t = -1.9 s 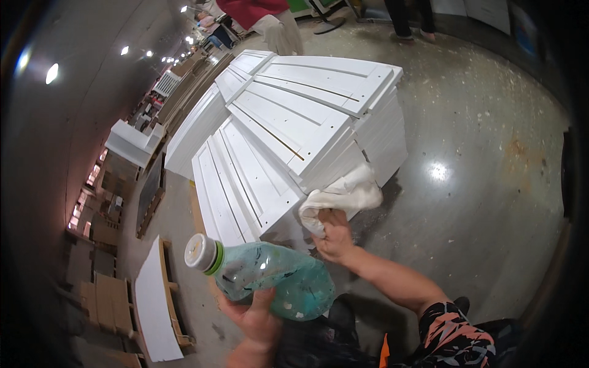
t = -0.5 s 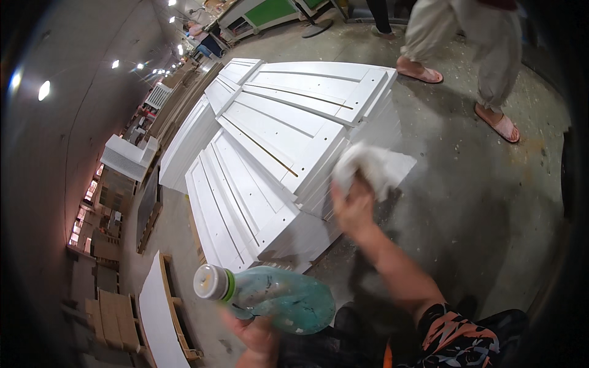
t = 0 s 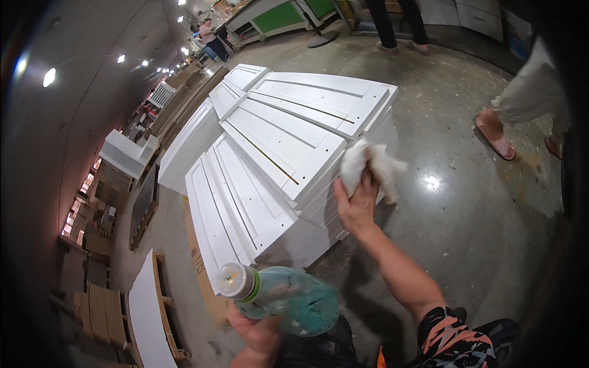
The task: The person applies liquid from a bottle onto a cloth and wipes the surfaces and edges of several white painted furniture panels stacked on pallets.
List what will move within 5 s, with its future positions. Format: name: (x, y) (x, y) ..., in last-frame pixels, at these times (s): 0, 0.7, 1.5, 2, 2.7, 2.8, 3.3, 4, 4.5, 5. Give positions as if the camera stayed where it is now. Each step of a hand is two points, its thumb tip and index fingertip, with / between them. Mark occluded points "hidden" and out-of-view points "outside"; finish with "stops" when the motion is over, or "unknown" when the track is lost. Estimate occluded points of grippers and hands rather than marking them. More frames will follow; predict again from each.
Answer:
green plastic bottle: (283, 298) (297, 291) (306, 290) (310, 290) (313, 231) (319, 229) (327, 225) (308, 241) (269, 302) (307, 305)
white cloth: (370, 167) (348, 200) (330, 205) (332, 212) (393, 221) (395, 224) (394, 227) (373, 244) (349, 185) (331, 206)
left hand: (282, 309)/(258, 278) (293, 303)/(266, 270) (307, 302)/(280, 271) (310, 300)/(286, 271) (293, 243)/(294, 220) (298, 240)/(298, 220) (294, 234)/(304, 209) (285, 253)/(285, 234) (266, 303)/(253, 286) (308, 310)/(290, 293)
right hand: (332, 188)/(343, 170) (309, 226)/(315, 207) (309, 237)/(314, 210) (320, 247)/(320, 227) (408, 242)/(383, 194) (410, 240)/(389, 191) (392, 241)/(380, 222) (395, 222)/(370, 211) (307, 214)/(328, 187) (300, 238)/(307, 212)

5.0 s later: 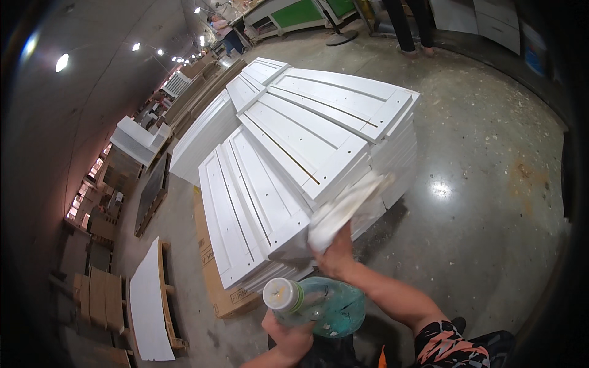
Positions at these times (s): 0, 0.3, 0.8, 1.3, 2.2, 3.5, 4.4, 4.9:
green plastic bottle: (318, 305) (293, 326) (253, 335) (256, 329) (223, 307) (220, 276) (215, 277) (210, 275)
white cloth: (346, 208) (399, 162) (387, 185) (387, 205) (369, 211) (308, 257) (338, 222) (325, 225)
left hand: (318, 310)/(302, 292) (287, 331)/(267, 310) (252, 334)/(239, 322) (264, 318)/(256, 303) (214, 306)/(214, 293) (206, 272)/(215, 260) (201, 272)/(214, 263) (198, 271)/(211, 259)
right hand: (313, 238)/(322, 212) (368, 174)/(384, 160) (359, 196)/(371, 184) (356, 209)/(359, 203) (334, 211)/(352, 197) (271, 269)/(278, 258) (292, 234)/(305, 218) (278, 246)/(290, 227)

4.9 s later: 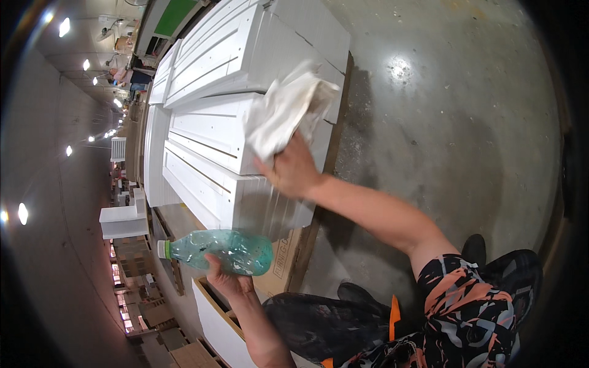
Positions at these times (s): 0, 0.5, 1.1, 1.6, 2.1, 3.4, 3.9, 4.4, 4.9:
green plastic bottle: (221, 252) (214, 260) (218, 278) (228, 279) (226, 282) (223, 284) (236, 279) (249, 264) (243, 262)
white cloth: (288, 110) (300, 148) (287, 197) (277, 198) (300, 194) (292, 200) (319, 224) (309, 241) (305, 250)
left hand: (204, 254)/(212, 235) (198, 267)/(204, 243) (204, 285)/(196, 258) (219, 286)/(203, 260) (219, 283)/(208, 269) (214, 288)/(207, 271) (228, 287)/(225, 280) (232, 283)/(233, 278) (224, 278)/(228, 273)
right hand: (258, 163)/(258, 140) (289, 203)/(286, 186) (257, 230)/(253, 218) (259, 236)/(252, 222) (288, 231)/(280, 214) (279, 232)/(274, 218) (324, 223)/(306, 219) (312, 241)/(295, 239) (307, 243)/(289, 243)

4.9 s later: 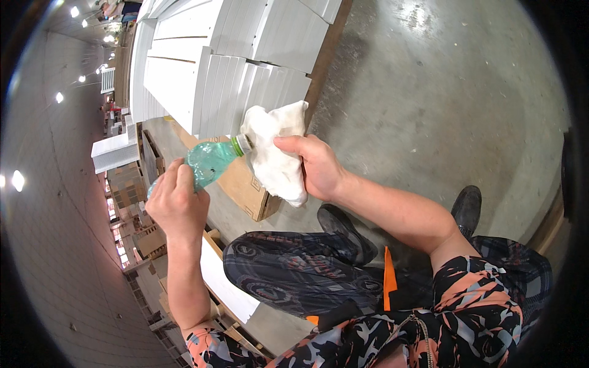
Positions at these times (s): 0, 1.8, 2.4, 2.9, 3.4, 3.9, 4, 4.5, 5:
green plastic bottle: (204, 164) (213, 184) (199, 206) (193, 209) (197, 202) (193, 211) (195, 211) (199, 207) (206, 209)
white cloth: (276, 151) (296, 29) (275, 39) (327, 23) (300, 5) (264, 23) outside outside (310, 13)
left hand: (183, 183)/(185, 177) (205, 192)/(197, 181) (193, 208)/(182, 194) (186, 211)/(177, 197) (187, 203)/(183, 187) (187, 214)/(177, 197) (189, 216)/(179, 198) (198, 210)/(180, 199) (211, 215)/(188, 204)
right hand: (279, 141)/(259, 142) (264, 61)/(274, 34) (247, 78)/(252, 55) (290, 22)/(287, 39) (246, 25)/(257, 19) (223, 59)/(229, 45) (233, 18)/(239, 26) (237, 27)/(235, 15) (309, 32)/(312, 23)

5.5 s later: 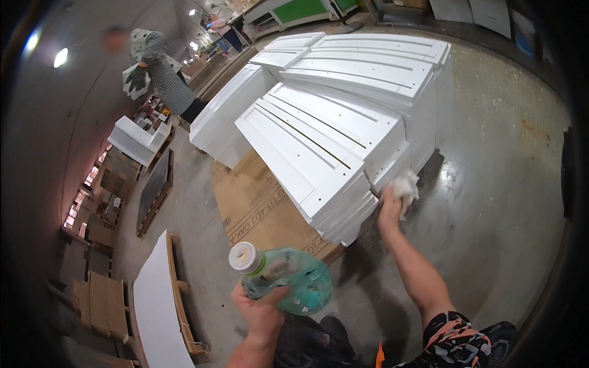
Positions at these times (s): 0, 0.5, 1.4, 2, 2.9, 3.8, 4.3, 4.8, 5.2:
green plastic bottle: (285, 279) (296, 276) (313, 253) (304, 336) hidden hidden outside outside outside
white cloth: (404, 189) (421, 177) (408, 188) (528, 53) hidden hidden outside outside outside
left hand: (287, 285)/(271, 265) (293, 279)/(269, 255) (309, 257)/(295, 234) (300, 346)/(278, 313) unknown
right hand: (387, 187)/(388, 182) (406, 164)/(395, 170) (418, 180)/(407, 169) unknown

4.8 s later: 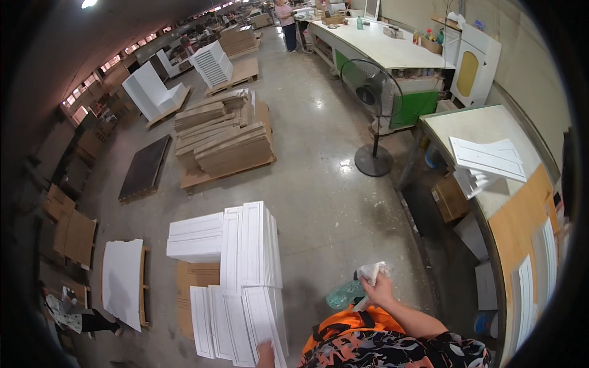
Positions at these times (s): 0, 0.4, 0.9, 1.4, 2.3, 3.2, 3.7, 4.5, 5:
green plastic bottle: (346, 293) (339, 225) (313, 191) (267, 191) (277, 192) (266, 198) (258, 199) (244, 172) (210, 127)
white cloth: (373, 274) (357, 203) (330, 171) (267, 171) (281, 173) (268, 185) (261, 189) (240, 156) (228, 118)
left hand: (271, 342)/(268, 339) (290, 329)/(287, 332) (258, 253)/(254, 254) (272, 196)/(267, 197) (261, 298)/(262, 305) (255, 288)/(251, 301) (257, 288)/(253, 304) (252, 178)/(245, 175) (202, 134)/(203, 124)
right hand: (363, 278)/(366, 272) (350, 212)/(353, 207) (324, 178)/(327, 175) (266, 177)/(268, 172) (276, 182)/(280, 176) (267, 191)/(269, 187) (261, 194)/(263, 190) (239, 160)/(242, 159) (226, 109)/(223, 119)

